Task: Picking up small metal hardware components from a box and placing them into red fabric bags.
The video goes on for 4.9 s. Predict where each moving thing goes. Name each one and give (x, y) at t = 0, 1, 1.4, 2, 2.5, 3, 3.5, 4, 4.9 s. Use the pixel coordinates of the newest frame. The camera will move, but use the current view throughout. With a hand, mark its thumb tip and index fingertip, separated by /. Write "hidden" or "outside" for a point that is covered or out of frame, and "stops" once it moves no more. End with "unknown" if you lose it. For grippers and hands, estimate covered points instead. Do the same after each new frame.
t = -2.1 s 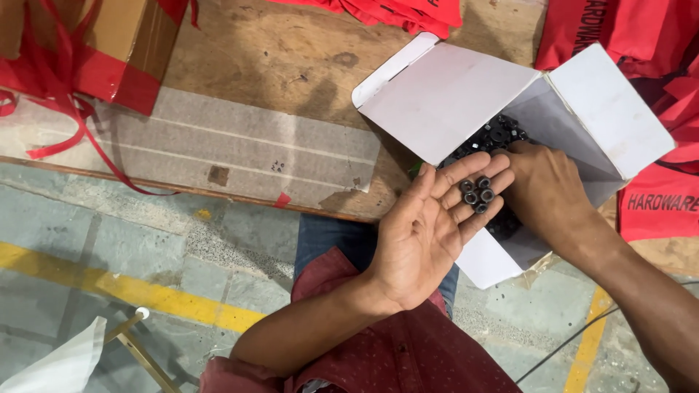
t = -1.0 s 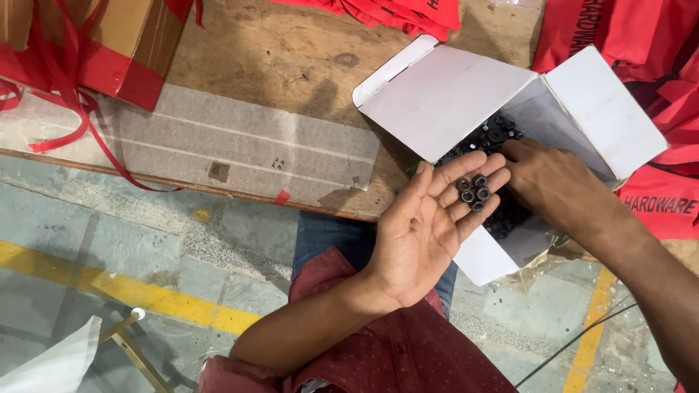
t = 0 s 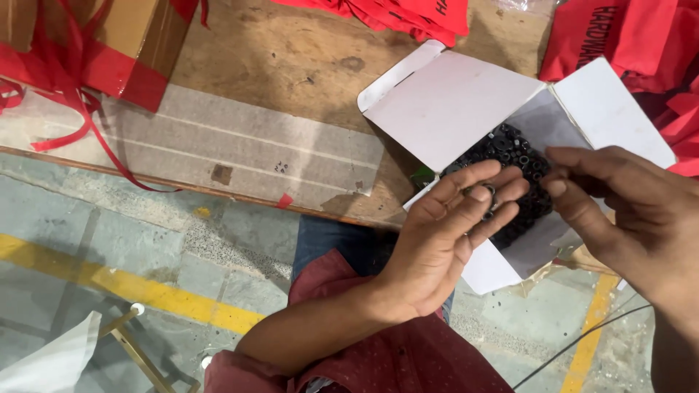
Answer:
handful of small black metal nuts: (484, 200) (455, 194) (458, 197) (432, 188) (433, 194) (357, 188) (386, 148) (498, 151) (493, 134)
left hand: (470, 189)/(499, 167) (436, 184)/(471, 152) (440, 188)/(476, 158) (426, 177)/(440, 146) (427, 186)/(440, 154) (337, 166)/(353, 147) (389, 154)/(383, 118) (490, 183)/(506, 103) (492, 135)/(504, 92)
right hand: (552, 195)/(549, 156) (509, 175)/(524, 168) (508, 171)/(501, 152) (525, 136)/(516, 125) (549, 124)/(518, 117) (577, 106)/(566, 120) unknown

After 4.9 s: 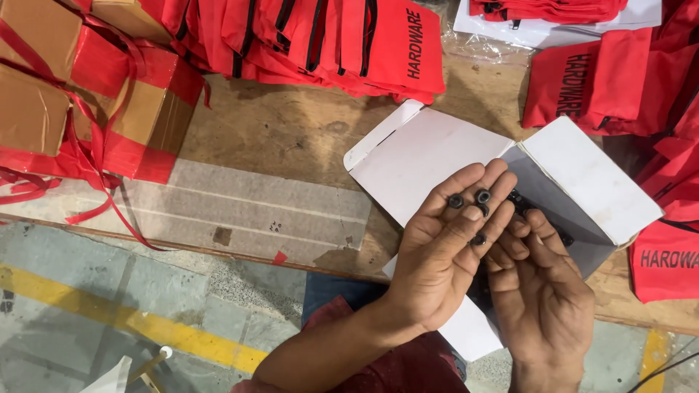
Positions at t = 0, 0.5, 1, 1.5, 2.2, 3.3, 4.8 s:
handful of small black metal nuts: (474, 211) (470, 219) (471, 224) (470, 223) (474, 220) (475, 224) hidden
left hand: (473, 213)/(482, 169) (458, 229)/(481, 167) (460, 233)/(476, 168) (470, 218)/(477, 168) (471, 234)/(480, 167) (454, 214)/(480, 166) (568, 240)/(587, 232)
right hand: (544, 239)/(533, 217) (604, 245)/(547, 213) (622, 252)/(549, 211) (613, 250)/(547, 212) (617, 251)/(550, 213) (617, 252)/(551, 213) (552, 221)/(524, 202)

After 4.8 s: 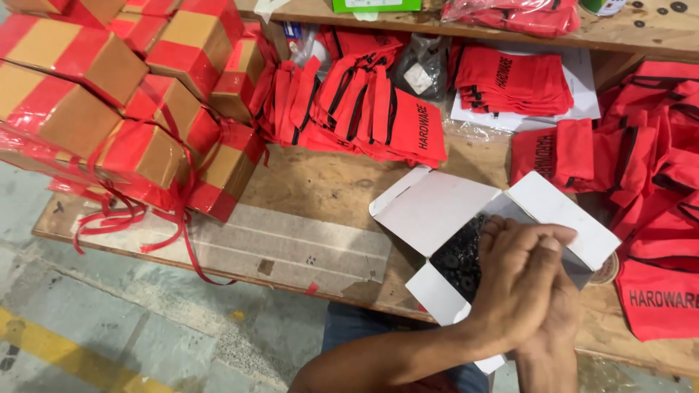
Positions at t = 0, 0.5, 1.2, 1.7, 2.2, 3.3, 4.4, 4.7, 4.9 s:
handful of small black metal nuts: hidden (511, 263) (502, 259) (492, 265) (491, 261) hidden hidden hidden hidden
red zippered HARDWARE pouch: (517, 73) (517, 73) (517, 73) (517, 73) (524, 59) (447, 174) (449, 201) (454, 205) (459, 210)
left hand: (549, 240)/(564, 240) (477, 91)/(482, 90) (471, 81)/(470, 82) (455, 89)/(459, 82) (474, 68)/(473, 66) (410, 240)/(430, 215) (426, 254)/(432, 230) (429, 258)/(437, 233) (435, 255)/(433, 238)
right hand: (548, 254)/(524, 239) (537, 247)/(510, 236) (526, 245)/(502, 235) (515, 248)/(488, 241) (514, 241)/(492, 237) (509, 226)/(492, 234) (460, 230)/(456, 240) (461, 228)/(454, 231) (460, 231)/(455, 231)

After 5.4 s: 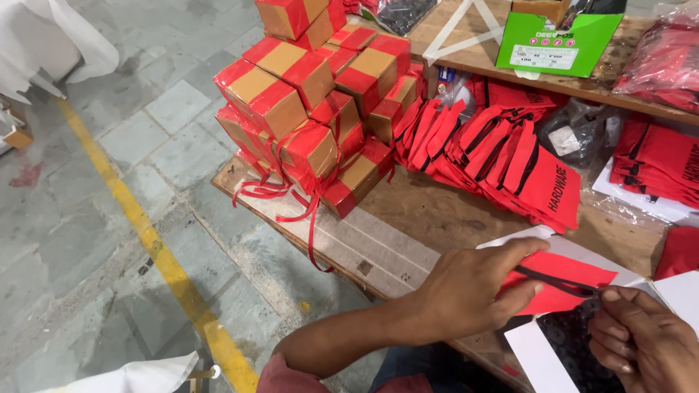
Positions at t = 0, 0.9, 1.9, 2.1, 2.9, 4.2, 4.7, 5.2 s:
red zippered HARDWARE pouch: (549, 284) (523, 286) (494, 318) (475, 316) (465, 268) (505, 267) (458, 269) (482, 263)
left hand: (540, 286)/(541, 249) (500, 267)/(517, 223) (476, 328)/(473, 327) (458, 306)/(461, 297) (462, 251)/(483, 214) (506, 280)/(509, 253) (508, 297)/(519, 268) (502, 292)/(512, 261)
right hand: (612, 296)/(602, 301) (584, 299)/(569, 300) (547, 292)/(534, 298) (549, 280)/(532, 288) (533, 269)/(509, 262) (528, 263)/(511, 258) (538, 259)/(496, 264) (533, 260)/(490, 268)

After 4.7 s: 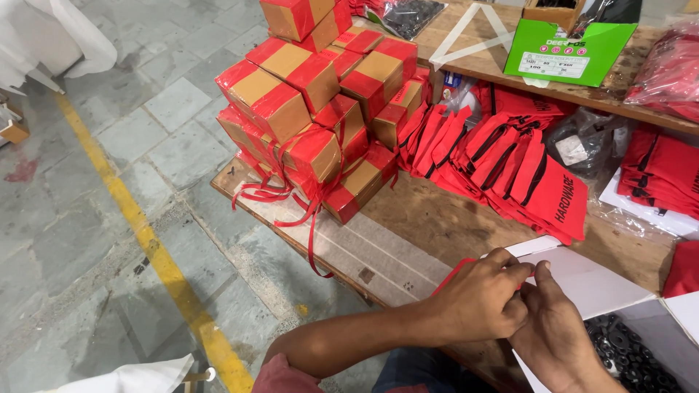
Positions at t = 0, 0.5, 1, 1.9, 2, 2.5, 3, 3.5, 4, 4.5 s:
red zippered HARDWARE pouch: (464, 275) (489, 271) (519, 266) (495, 260) (506, 265) (558, 263) (555, 184) (570, 216) stops
left hand: (515, 305)/(527, 276) (510, 300)/(521, 269) (508, 289)/(519, 256) (502, 245)/(496, 212) (509, 249)/(498, 210) (456, 254)/(458, 232) (424, 273)/(428, 264) (439, 292)/(444, 285) (464, 309)/(465, 301) (472, 317)/(472, 307)
right hand: (545, 266)/(502, 271) (540, 267)/(496, 275) (550, 265)/(506, 265) (493, 321)/(544, 265) (474, 327)/(519, 267) (588, 281)/(575, 283) (510, 208)/(573, 185) (658, 306)/(653, 284) (649, 384)/(646, 355) (596, 368)/(586, 342)

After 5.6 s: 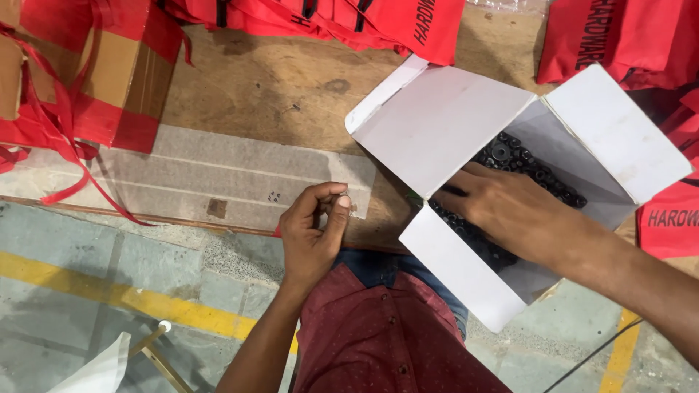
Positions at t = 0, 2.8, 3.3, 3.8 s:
left hand: (347, 199)/(344, 188) (336, 212)/(334, 205) stops

